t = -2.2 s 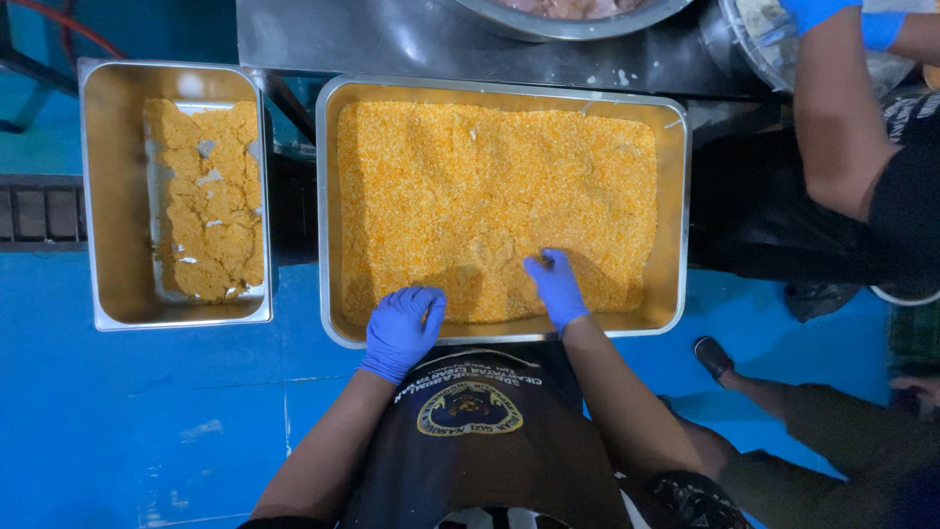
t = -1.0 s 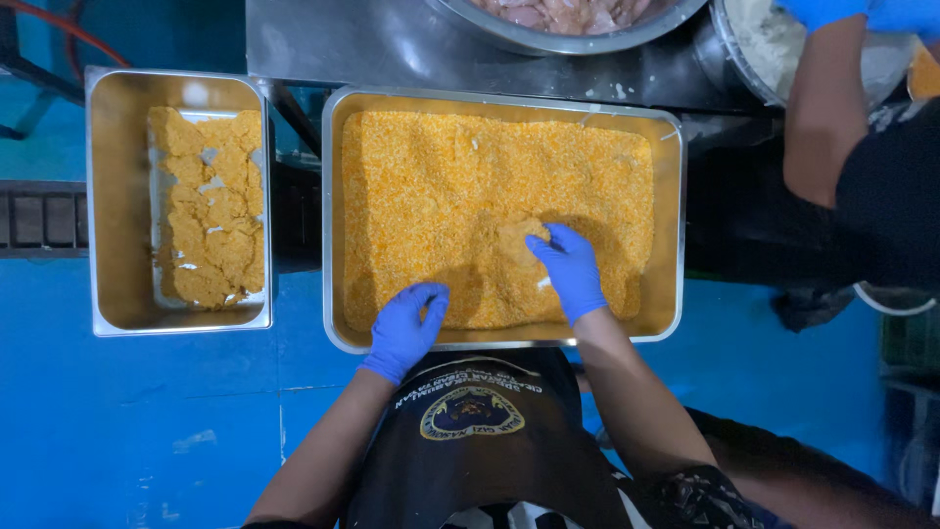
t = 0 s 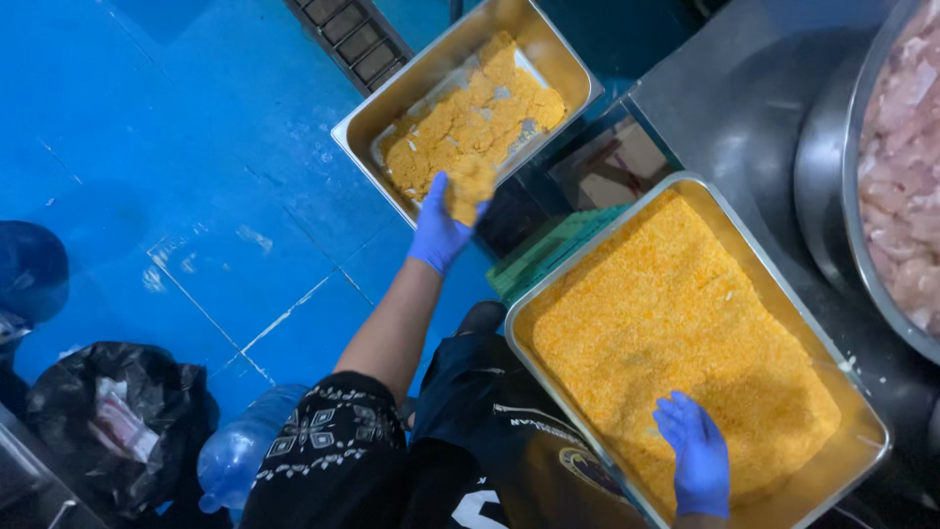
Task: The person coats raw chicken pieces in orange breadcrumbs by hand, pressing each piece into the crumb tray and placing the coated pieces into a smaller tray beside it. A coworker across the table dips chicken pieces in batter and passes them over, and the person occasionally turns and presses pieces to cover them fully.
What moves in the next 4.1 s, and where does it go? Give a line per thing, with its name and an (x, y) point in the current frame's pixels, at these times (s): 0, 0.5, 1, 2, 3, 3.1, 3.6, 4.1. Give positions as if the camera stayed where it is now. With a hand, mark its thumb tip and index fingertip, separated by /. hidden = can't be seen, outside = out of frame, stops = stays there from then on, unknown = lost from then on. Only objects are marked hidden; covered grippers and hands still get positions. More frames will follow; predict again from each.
breaded chicken piece: (468, 187) (475, 146) hidden hidden hidden hidden hidden hidden
breaded chicken piece: hidden hidden hidden (604, 346) (623, 343) (637, 351) (631, 349) (620, 375)
left hand: (442, 168)/(467, 160) (461, 109)/(473, 128) (618, 303)/(625, 298) (594, 353)/(597, 311) (591, 340)/(600, 317) (589, 342)/(599, 322) (565, 337)/(576, 322) (582, 345)/(592, 327)
right hand: (692, 408)/(675, 397) (692, 434)/(678, 421) (738, 439)/(763, 459) (625, 334)/(618, 330) (637, 331)/(630, 335) (642, 324)/(637, 328) (618, 338)/(636, 332) (595, 384)/(602, 384)

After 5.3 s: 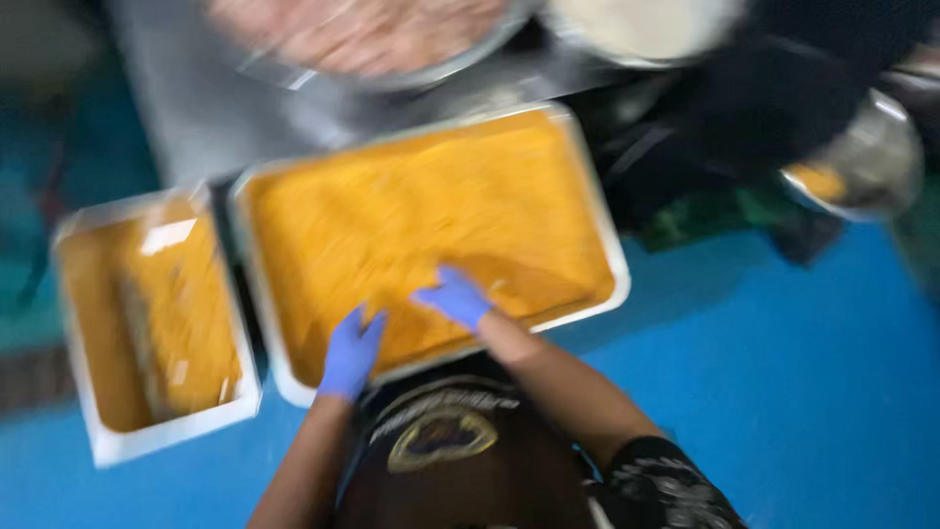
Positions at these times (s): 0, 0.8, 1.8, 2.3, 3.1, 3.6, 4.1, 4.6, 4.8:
breaded chicken piece: hidden (376, 289) (370, 280) (368, 269) (368, 269) (368, 269) (368, 269) (371, 262) (357, 261)
left hand: (382, 316)/(371, 309) (355, 329)/(348, 321) (336, 331)/(331, 322) (343, 331)/(336, 321) (345, 326)/(338, 318) (334, 323)/(326, 315) (340, 323)/(326, 313) (368, 285)/(359, 280) (342, 283)/(329, 270)
right hand: (413, 294)/(418, 290) (381, 285)/(363, 266) (373, 278)/(375, 253) (429, 269)/(440, 258) (395, 312)/(382, 277) (364, 337)/(343, 288) (403, 329)/(407, 323) (400, 271)/(396, 269) (383, 287)/(371, 250)

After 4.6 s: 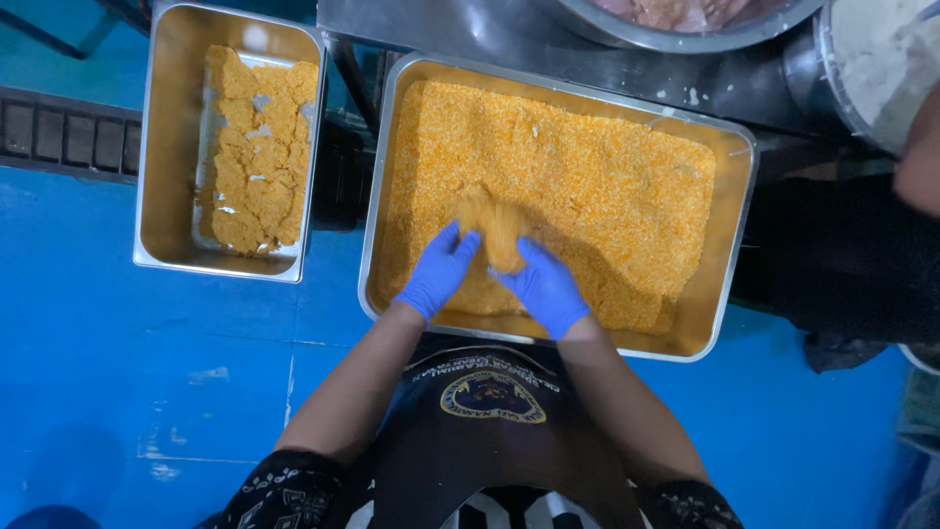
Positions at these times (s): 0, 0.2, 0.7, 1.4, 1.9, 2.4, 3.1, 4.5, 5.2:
breaded chicken piece: (492, 228) (485, 225) (489, 236) (494, 252) (485, 268) (482, 264) (488, 276) (488, 276) (526, 248)
left hand: (476, 247)/(463, 233) (460, 240)/(449, 216) (451, 286)/(446, 271) (450, 288)/(442, 273) (443, 285)/(435, 275) (445, 284)/(438, 276) (438, 284)/(436, 269) (442, 283)/(432, 280) (443, 285)/(438, 283)
right hand: (518, 254)/(509, 243) (497, 263)/(505, 222) (459, 269)/(471, 209) (480, 259)/(502, 243) (514, 264)/(506, 251) (513, 278)/(510, 248) (469, 295)/(472, 243) (536, 301)/(559, 275) (547, 249)/(565, 233)

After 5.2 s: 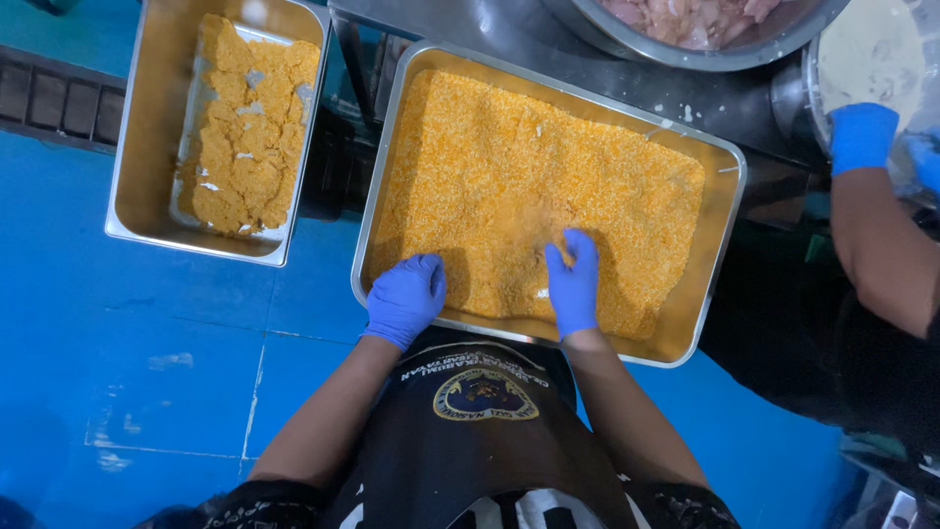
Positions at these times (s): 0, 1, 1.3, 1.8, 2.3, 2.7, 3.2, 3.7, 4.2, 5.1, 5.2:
breaded chicken piece: (529, 240) (541, 228) (570, 222) (206, 125) (39, 72) (133, 49) hidden hidden hidden hidden hidden
left hand: (439, 273)/(434, 271) (435, 274)/(430, 269) (430, 274)/(422, 269) (405, 265)/(400, 272) (399, 253)/(397, 257) (415, 247)/(409, 255) (449, 275)/(442, 272) (539, 266)/(535, 245) (503, 240)/(510, 226) (457, 214)/(442, 176) (457, 210)/(445, 174)
right hand: (542, 246)/(560, 232) (567, 241)/(586, 219) (614, 220)/(620, 190) (282, 101)/(267, 62) (41, 56)/(52, 45) (138, 32)/(166, 2) (531, 226)/(539, 220) (560, 247)/(551, 255) (540, 222)/(532, 213) (468, 219)/(474, 183) (470, 220)/(476, 182)

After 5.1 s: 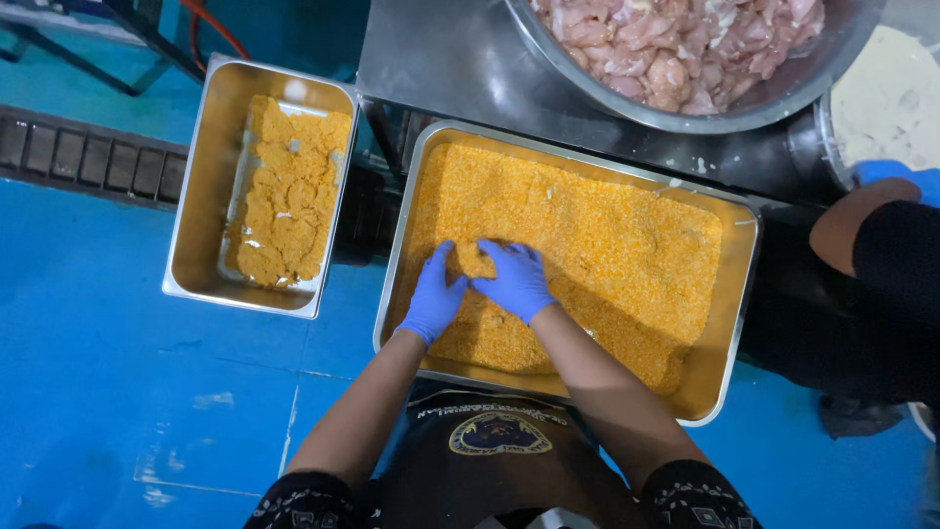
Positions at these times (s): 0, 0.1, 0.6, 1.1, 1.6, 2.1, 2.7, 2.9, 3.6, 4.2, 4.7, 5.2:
breaded chicken piece: (472, 260) (469, 260) (519, 261) (481, 324) (481, 324) (481, 324) (481, 324) (485, 328) (480, 305) (482, 295) (482, 295) hidden
left hand: (464, 280)/(450, 243) (464, 276)/(452, 242) (454, 296)/(452, 270) (448, 336)/(449, 315) (447, 340)/(449, 323) (445, 342)/(447, 324) stops
right hand: (474, 284)/(479, 250) (476, 285)/(482, 248) (532, 261)/(543, 240) (518, 352)/(536, 326) (485, 339)/(494, 290) (455, 342)/(461, 284) (538, 317)/(540, 314) (518, 319)/(526, 298) (492, 300)/(500, 288) (477, 333)/(487, 281) (505, 345)/(512, 343) (475, 320)/(488, 279)

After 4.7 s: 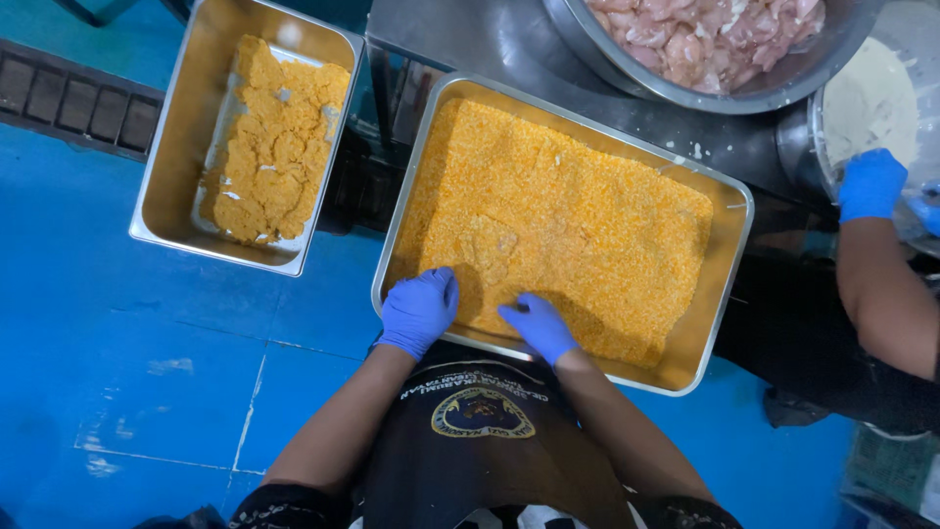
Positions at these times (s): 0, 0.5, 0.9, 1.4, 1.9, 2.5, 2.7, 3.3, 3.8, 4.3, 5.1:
breaded chicken piece: (491, 247) hidden hidden hidden (481, 247) (549, 239) (560, 231) (338, 131) (221, 139) (257, 150) (257, 150)
left hand: (451, 282)/(444, 285) (455, 283)/(449, 284) (452, 283)/(447, 281) (450, 283)/(447, 280) (450, 281)/(448, 273) (519, 237)/(525, 215) (544, 233)/(552, 232) (302, 149)/(324, 128) (160, 136)/(207, 145) (298, 145)/(317, 131) (467, 283)/(459, 242)
right hand: (503, 303)/(509, 303) (479, 272)/(495, 232) (455, 282)/(459, 232) (468, 277)/(476, 229) (479, 266)/(489, 246) (562, 255)/(570, 231) (573, 245)/(583, 218) (574, 231)/(567, 226) (571, 265)/(567, 260) (536, 227)/(542, 215) (527, 168)/(573, 129)

